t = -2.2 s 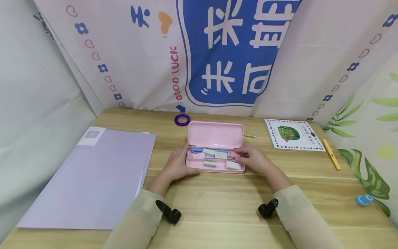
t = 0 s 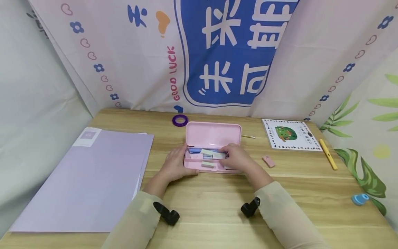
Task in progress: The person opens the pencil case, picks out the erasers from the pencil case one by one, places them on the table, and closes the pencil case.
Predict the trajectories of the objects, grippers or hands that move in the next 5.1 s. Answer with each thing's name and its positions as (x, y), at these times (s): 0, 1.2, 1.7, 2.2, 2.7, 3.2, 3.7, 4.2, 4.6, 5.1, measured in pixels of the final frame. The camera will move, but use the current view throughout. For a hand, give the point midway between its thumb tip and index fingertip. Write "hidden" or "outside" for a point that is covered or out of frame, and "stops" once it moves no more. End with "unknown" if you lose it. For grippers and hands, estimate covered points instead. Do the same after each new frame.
grey-green eraser: (219, 156) (278, 155) (276, 158) stops
white eraser: (232, 165) (232, 165) (232, 165) (232, 165) (230, 165) (229, 161) (261, 150) (290, 153) (286, 157) (286, 157)
right hand: (214, 157) (272, 155) (271, 157) (248, 158) (225, 166) (225, 162) (256, 151) (284, 155) (281, 157) (267, 151)

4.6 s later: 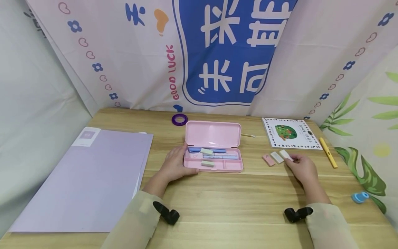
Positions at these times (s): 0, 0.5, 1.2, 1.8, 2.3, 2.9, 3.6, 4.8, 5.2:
pale green eraser: (206, 151) (206, 151) (207, 151) (217, 150) (264, 161) (276, 171) stops
pale green eraser: (208, 164) (208, 164) (208, 164) (208, 164) (208, 164) (208, 164) (208, 164) (228, 156) (266, 161)
right hand: (281, 156) (267, 150) (206, 152) (212, 151) (258, 160) (271, 171) (224, 161) (227, 160) (262, 162)

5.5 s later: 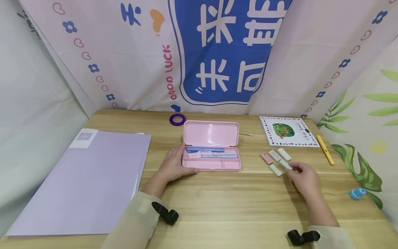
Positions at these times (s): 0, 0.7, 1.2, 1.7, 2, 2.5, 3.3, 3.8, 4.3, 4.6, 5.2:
pale pink eraser: (194, 155) (194, 155) (194, 155) (194, 155) (195, 155) (206, 148) (292, 162) (294, 167) stops
right hand: (280, 167) (276, 161) (218, 154) (193, 155) (193, 155) (204, 148) (288, 163) (290, 169) (284, 156) (257, 139) (228, 124)

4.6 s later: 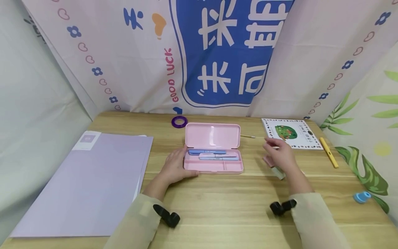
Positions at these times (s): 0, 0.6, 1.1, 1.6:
pink pencil case: (213, 148) (213, 148) (213, 154) (214, 160)
right hand: (259, 141) (230, 126) (233, 137) (232, 160)

